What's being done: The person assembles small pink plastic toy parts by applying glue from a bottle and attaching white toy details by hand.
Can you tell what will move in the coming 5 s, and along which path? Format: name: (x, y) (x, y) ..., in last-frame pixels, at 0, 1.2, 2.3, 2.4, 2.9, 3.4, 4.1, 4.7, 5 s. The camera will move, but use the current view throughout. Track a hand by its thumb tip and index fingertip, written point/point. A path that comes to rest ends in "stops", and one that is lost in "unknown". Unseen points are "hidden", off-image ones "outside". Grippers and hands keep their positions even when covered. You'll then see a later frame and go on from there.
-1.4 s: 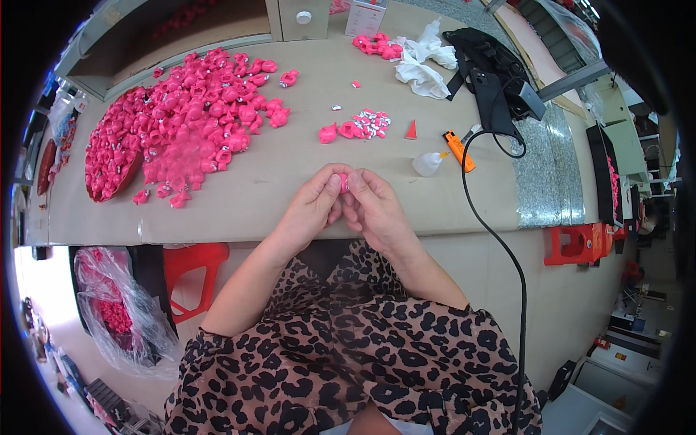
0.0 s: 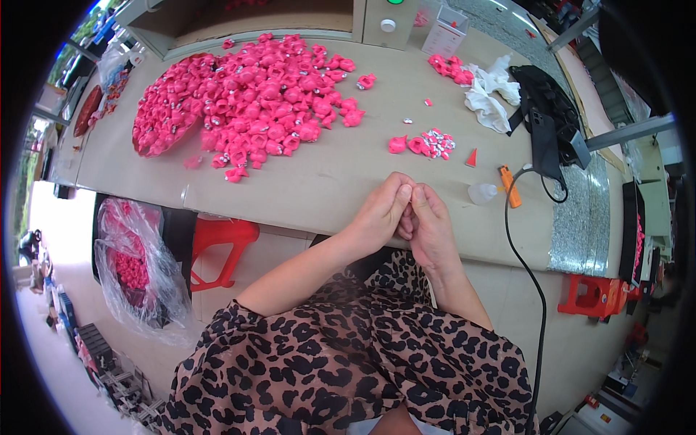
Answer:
pink plastic toy part: hidden (406, 194) (402, 189) (405, 188) (407, 189) (400, 194) (402, 207) stops
left hand: (408, 187)/(414, 198) (402, 186)/(413, 193) (410, 190)/(414, 196) (411, 192)/(414, 199) (407, 189)/(413, 186) (396, 201)/(404, 186) (396, 211)/(411, 189) (393, 218)/(414, 194) (395, 215)/(418, 190)
right hand: (419, 188)/(409, 200) (423, 184)/(408, 194) (419, 189)/(410, 201) (421, 191)/(410, 202) (424, 186)/(412, 193) (429, 189)/(417, 200) (415, 203)/(411, 211) (414, 207)/(411, 212) (418, 209)/(412, 211)

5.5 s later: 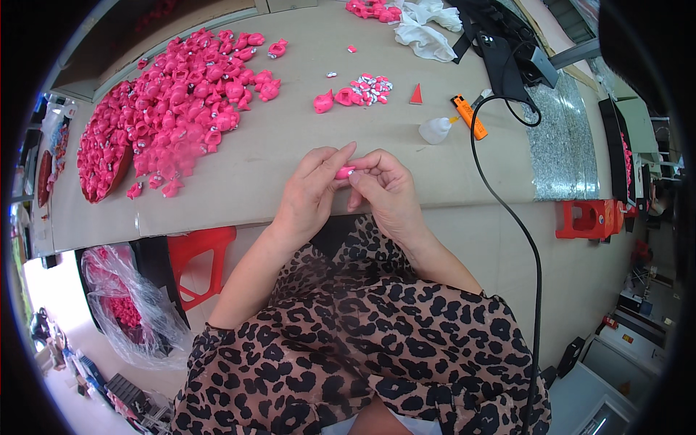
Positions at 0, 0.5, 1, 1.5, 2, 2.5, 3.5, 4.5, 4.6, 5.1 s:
left hand: (335, 179)/(356, 148) (336, 183)/(356, 149) (337, 183)/(357, 150) (336, 182)/(356, 150) (337, 181)/(357, 149) (335, 182)/(357, 149) (351, 181)/(350, 150) (341, 178)/(334, 164) (338, 179)/(333, 166) (346, 178)/(335, 160)

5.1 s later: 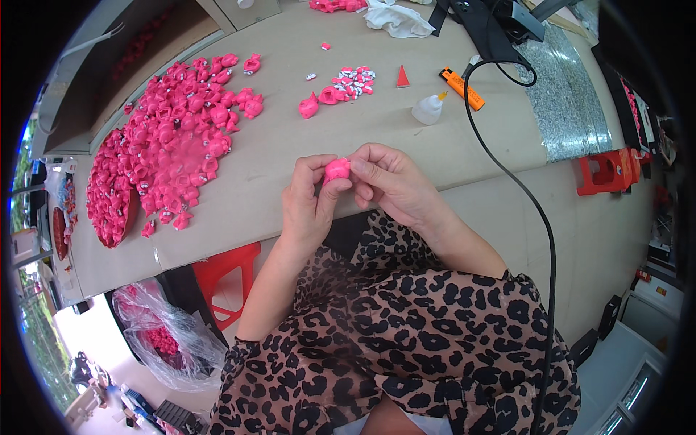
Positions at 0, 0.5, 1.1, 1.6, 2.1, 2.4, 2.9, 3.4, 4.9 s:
pink plastic toy part: (337, 170) (221, 134) hidden hidden hidden hidden hidden hidden hidden
pink plastic toy part: (308, 107) (308, 107) (286, 117) (309, 146) (319, 151) (319, 152) (319, 153) (319, 154) (326, 152)
glue bottle with yellow nozzle: (427, 110) (427, 110) (428, 107) (416, 114) (398, 138) (388, 156) (385, 156) hidden (404, 120)
left hand: (346, 178)/(331, 162) (228, 140)/(210, 125) (302, 124)/(292, 111) (328, 154)/(310, 131) (332, 156)/(323, 146) (331, 157)/(322, 150) (330, 157)/(323, 151) (330, 159)/(322, 151) (328, 163)/(327, 135)
right hand: (360, 161)/(352, 171) (417, 152)/(417, 145) (425, 119)/(439, 99) (443, 111)/(426, 101) (402, 135)/(397, 125) (380, 162)/(392, 143) (377, 162)/(390, 144) unknown

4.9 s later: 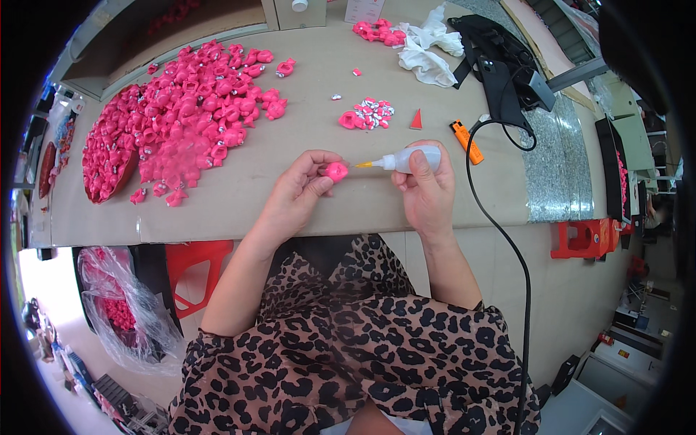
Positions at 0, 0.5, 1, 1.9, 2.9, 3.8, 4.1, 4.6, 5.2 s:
glue bottle with yellow nozzle: (414, 160) (408, 164) (407, 164) (407, 172) (399, 178) (442, 153) (449, 154) (450, 161) (450, 161)
left hand: (333, 181)/(339, 156) (331, 181)/(345, 167) (331, 182)/(345, 169) (330, 183)/(343, 165) (337, 189)/(326, 173) (336, 187)/(322, 176) (346, 186)/(330, 173) (344, 184)/(337, 176) (336, 174)/(338, 173)
right hand: (420, 155)/(417, 151) (407, 159)/(410, 156) (405, 160)/(408, 156) (401, 169)/(408, 164) (394, 177)/(402, 173) (440, 154)/(451, 145) (443, 156)/(458, 145) (449, 181)/(472, 176) (389, 126)/(398, 124)

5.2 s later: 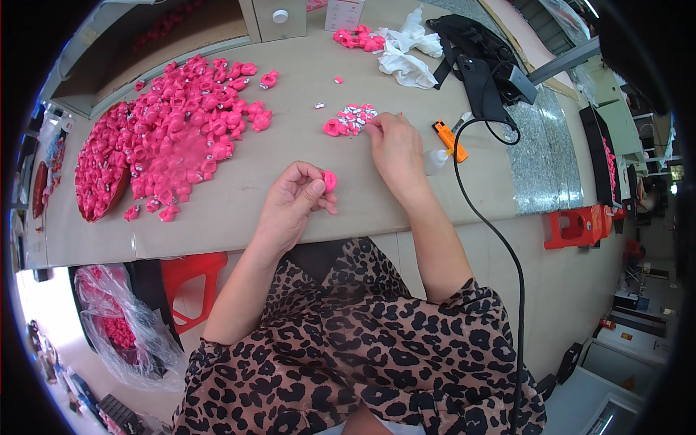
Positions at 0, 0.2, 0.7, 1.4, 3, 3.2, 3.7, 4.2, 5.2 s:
small white toy detail: hidden (349, 167) (340, 183) (335, 188) hidden hidden hidden (341, 183) (348, 179)
left hand: (322, 181)/(324, 179) (322, 178)/(322, 170) (329, 183)/(330, 173) (332, 190)/(332, 180) (336, 179)/(349, 184) (344, 177)/(355, 184) (345, 181)/(355, 185) (334, 174)/(349, 178) (336, 176)/(347, 185)
right hand: (372, 131)/(381, 128) (357, 164)/(351, 166) (351, 180)/(345, 181) (345, 183)/(338, 188) (347, 176)/(338, 190) (356, 175)/(344, 188) (355, 175)/(346, 188) (353, 170)/(340, 182) (349, 177)/(334, 188)

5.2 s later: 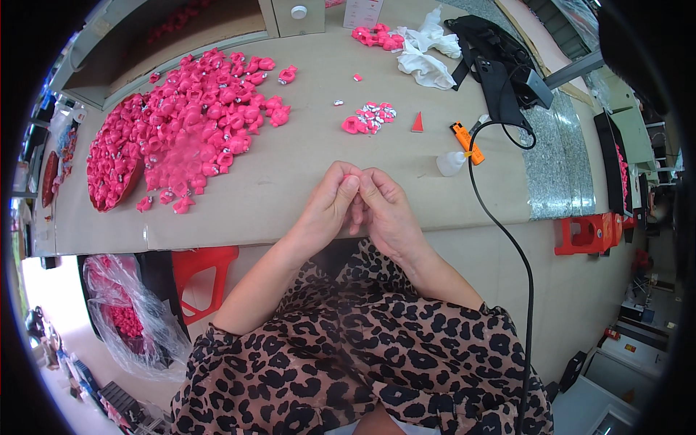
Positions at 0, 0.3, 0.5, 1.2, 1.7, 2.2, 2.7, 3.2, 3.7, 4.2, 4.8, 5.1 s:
pink plastic toy part: (358, 175) (360, 174) (347, 189) (347, 192) (347, 193) (350, 188) (351, 189) (350, 191) (351, 195) (347, 192) (348, 198) (351, 201)
small white toy detail: (367, 178) (370, 176) (354, 187) hidden hidden hidden hidden hidden hidden hidden (355, 197) hidden
left hand: (355, 175)/(366, 184) (356, 177)/(356, 158) (357, 196)/(355, 165) (350, 203)/(355, 175) (348, 200)/(354, 177) (352, 199)/(354, 174) (351, 200)/(356, 174) (354, 201)/(357, 176) (357, 203)/(358, 188) (353, 201)/(353, 184) (344, 204)/(348, 188) (347, 206)/(354, 189)
right hand: (368, 176)/(353, 186) (381, 166)/(366, 179) (371, 173)/(359, 193) (363, 179)/(361, 196) (358, 184)/(356, 196) (367, 182)/(362, 195) (369, 187)/(363, 196) (367, 187)/(365, 196) (362, 190)/(361, 197) (366, 191)/(360, 194) stops

